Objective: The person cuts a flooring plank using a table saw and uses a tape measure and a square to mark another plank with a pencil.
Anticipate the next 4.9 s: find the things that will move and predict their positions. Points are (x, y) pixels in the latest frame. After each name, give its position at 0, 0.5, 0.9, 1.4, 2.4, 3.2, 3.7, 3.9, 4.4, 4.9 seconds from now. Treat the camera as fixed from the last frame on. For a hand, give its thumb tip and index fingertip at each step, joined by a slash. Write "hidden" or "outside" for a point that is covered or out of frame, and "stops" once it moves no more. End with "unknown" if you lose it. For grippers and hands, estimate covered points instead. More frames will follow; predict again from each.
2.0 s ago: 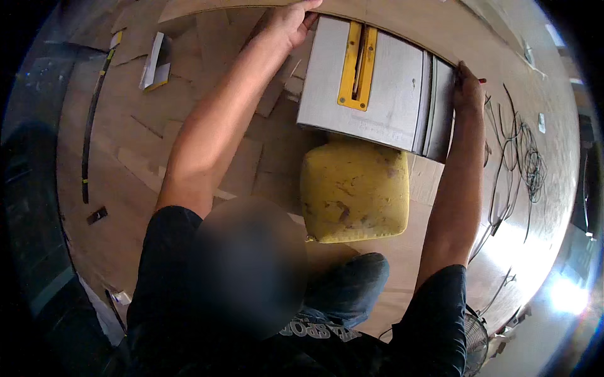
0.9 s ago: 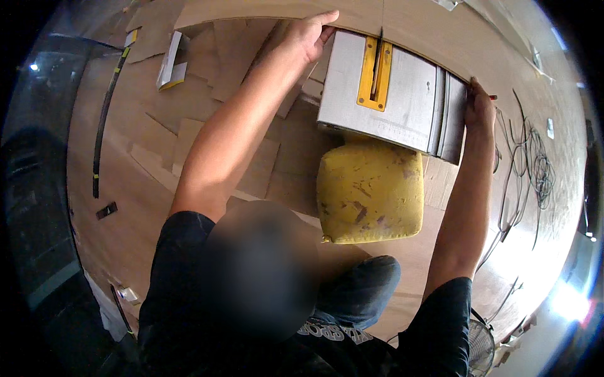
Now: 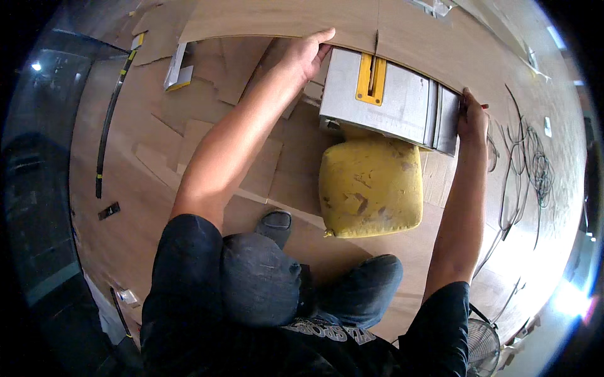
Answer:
wood-look flooring plank: (363, 21) (359, 26) (359, 31) (359, 38) (352, 56) (347, 65) (274, 77) (239, 81) (177, 102) (193, 143)
short plank offcut: hidden hidden hidden hidden hidden hidden (427, 104) (459, 151) (438, 168) (438, 168)
red pencil: (484, 107) (483, 115) (483, 122) (483, 134) (479, 152) (476, 162) (478, 171) (501, 183) (496, 115) (451, 223)
left hand: (334, 29)/(328, 25) (330, 39)/(326, 37) (332, 47)/(323, 39) (330, 57)/(324, 50) (323, 76)/(316, 66) (320, 86)/(313, 75) (303, 106)/(298, 91) (250, 118)/(251, 105) (191, 132)/(192, 124) (201, 174)/(202, 168)
right hand: (466, 88)/(463, 89) (466, 96)/(464, 97) (465, 105)/(464, 105) (467, 115)/(464, 116) (463, 131)/(461, 136) (462, 140)/(460, 148) (461, 151)/(459, 156) (491, 171)/(485, 165) (492, 111)/(494, 116) outside

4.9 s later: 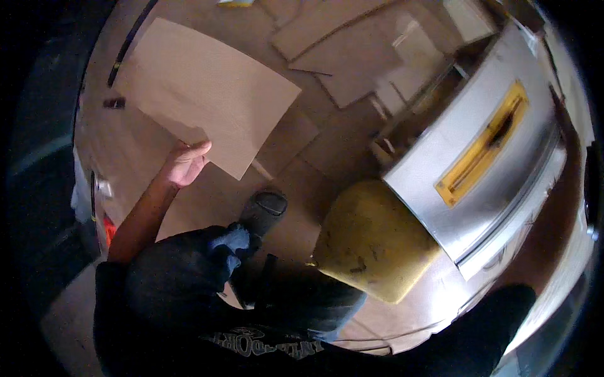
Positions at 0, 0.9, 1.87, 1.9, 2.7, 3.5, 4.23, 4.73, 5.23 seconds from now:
wood-look flooring plank: (210, 94) (219, 105) hidden hidden hidden hidden hidden hidden hidden
red pencil: (427, 293) (267, 322) (268, 318) (270, 320) (197, 268) (190, 306) hidden hidden (157, 298)
long wood-look flooring plank: hidden hidden outside outside outside outside (247, 371) (233, 338) (194, 366)
long cardboard flooring box: hidden hidden outside outside outside (253, 358) (261, 351) stops
left hand: (206, 137)/(210, 129) (233, 150)/(228, 148) outside outside outside (258, 343)/(256, 342) (268, 355)/(268, 348) (229, 335)/(228, 330) (203, 333)/(202, 327)
right hand: (561, 94)/(562, 90) (271, 319)/(278, 324) (269, 320)/(270, 321) (270, 322)/(270, 323) (200, 268)/(197, 270) (194, 308)/(191, 307) (188, 314)/(186, 303) (134, 256)/(131, 247) (165, 302)/(161, 296)

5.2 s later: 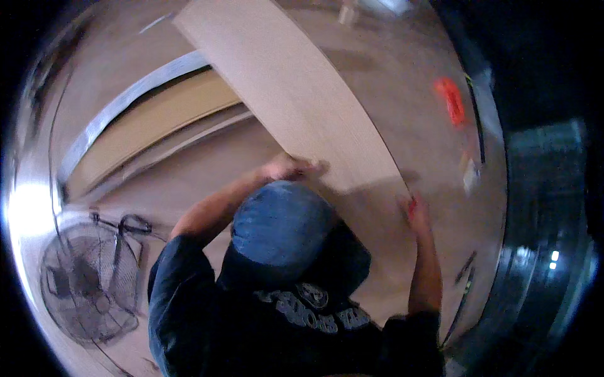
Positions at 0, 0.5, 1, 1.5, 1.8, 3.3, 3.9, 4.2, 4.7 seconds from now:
red pencil: (412, 205) (421, 252) (390, 195) (349, 136) hidden (419, 286) (384, 348) (390, 354) (409, 372)
long wood-look flooring plank: (307, 118) (406, 197) (427, 214) (366, 248) stops
long flooring plank with tan backing: (156, 123) (156, 123) (167, 122) (168, 125) (191, 148) (444, 19) (395, 228) (395, 260) (379, 247)
orange and black tape measure: (381, 182) (381, 182) (381, 182) (381, 182) (381, 182) (381, 182) (381, 182) (375, 184) (363, 188)
left hand: (310, 166)/(316, 168) (201, 126)/(197, 123) (189, 117)/(190, 125) (182, 133)/(186, 135) (215, 162)/(218, 167) unknown
right hand: (399, 201)/(405, 199) (425, 246)/(421, 252) (432, 250)/(430, 258) (341, 131)/(343, 131) (293, 129)/(302, 132) (425, 280)/(428, 277) (394, 340)/(389, 337) (370, 356)/(363, 356) (354, 350)/(350, 349)

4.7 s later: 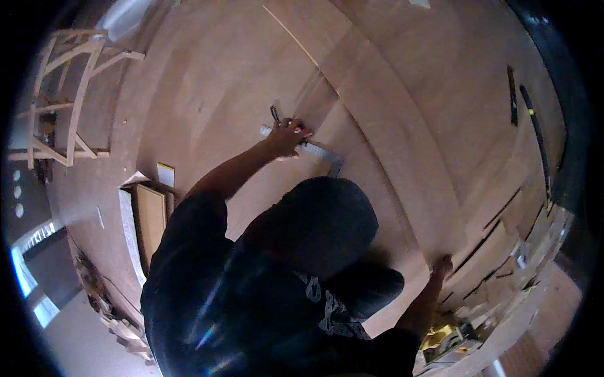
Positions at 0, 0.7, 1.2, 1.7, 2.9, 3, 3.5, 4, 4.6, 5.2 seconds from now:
red pencil: (463, 326) outside outside (442, 248) (432, 254) (431, 253) (432, 253) (429, 262) (435, 300) (406, 204)
long flooring plank with tan backing: (401, 132) (385, 150) stops
orange and black tape measure: (293, 130) hidden hidden (402, 175) (371, 101) (371, 99) (376, 100) (374, 109) (354, 92) (366, 101)
left hand: (302, 151)/(309, 131) (266, 160)/(266, 151) (269, 138)/(265, 135) (392, 186)/(402, 165) (377, 109)/(376, 104) (378, 108)/(376, 103) (382, 109)/(380, 104) (379, 118)/(378, 112) (359, 99)/(359, 95) (365, 100)/(365, 100)
right hand: (450, 256)/(448, 255) outside outside (440, 231)/(451, 223) (434, 246)/(434, 248) (434, 246)/(434, 248) (434, 246)/(435, 250) (428, 255)/(429, 254) (437, 287)/(436, 290) (401, 188)/(402, 185)

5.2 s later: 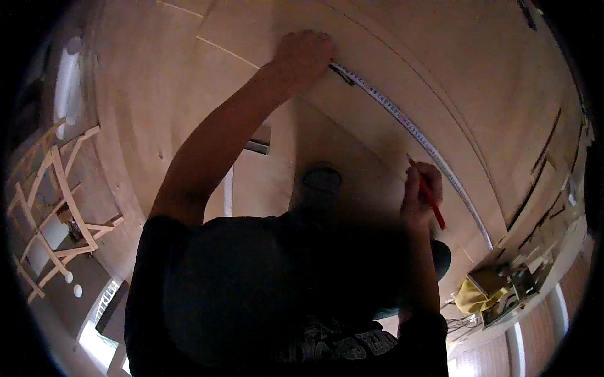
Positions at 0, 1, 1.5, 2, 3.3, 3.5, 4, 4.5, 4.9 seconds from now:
red pencil: (428, 193) (383, 128) (382, 126) (383, 128) (412, 251) (403, 245) (429, 190) (434, 178) (337, 188)
orange and black tape measure: (323, 59) (317, 55) (316, 57) (318, 59) (307, 110) (271, 160) (188, 188) (178, 194) (178, 194)
metal try square: (229, 179) (229, 179) (229, 179) (229, 179) (229, 179) (229, 179) (229, 179) (247, 153) (258, 125)
left hand: (322, 57)/(325, 56) (325, 60)/(319, 54) (320, 65)/(321, 57) (321, 59)/(315, 58) (333, 92)/(320, 92) (278, 108)/(288, 110) (194, 167)/(182, 164) (247, 166)/(236, 150) (304, 168)/(321, 161)
right hand: (416, 172)/(417, 166) (364, 104)/(371, 103) (362, 104)/(370, 102) (364, 106)/(370, 102) (403, 235)/(405, 230) (397, 233)/(403, 220) (421, 186)/(436, 164) (428, 179)/(437, 152) (335, 181)/(336, 154)

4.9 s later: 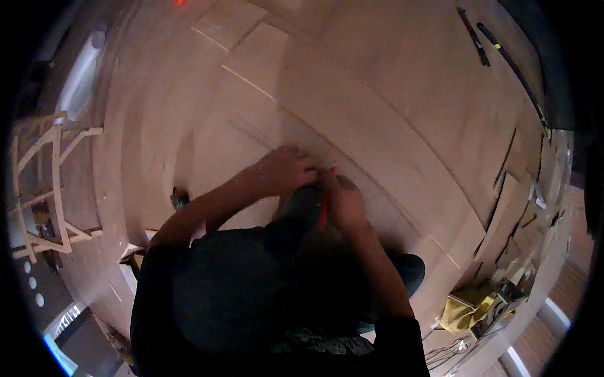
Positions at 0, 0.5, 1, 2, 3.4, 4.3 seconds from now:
red pencil: (327, 200) (355, 165) (403, 176) (428, 193) stops
long flooring plank with tan backing: (359, 127) (359, 127) (378, 140) (362, 129) (364, 120) (364, 120)
metal try square: (269, 143) (364, 114) (297, 38) (367, 137) (370, 130) (370, 131)
left hand: (302, 179)/(316, 174) (330, 146)/(340, 118) (280, 78)/(282, 62) (319, 161)/(332, 152) (330, 163)/(359, 144) (334, 162)/(359, 145)
right hand: (325, 194)/(326, 171) (353, 155)/(360, 142) (400, 167)/(412, 158) (426, 184)/(432, 173) stops

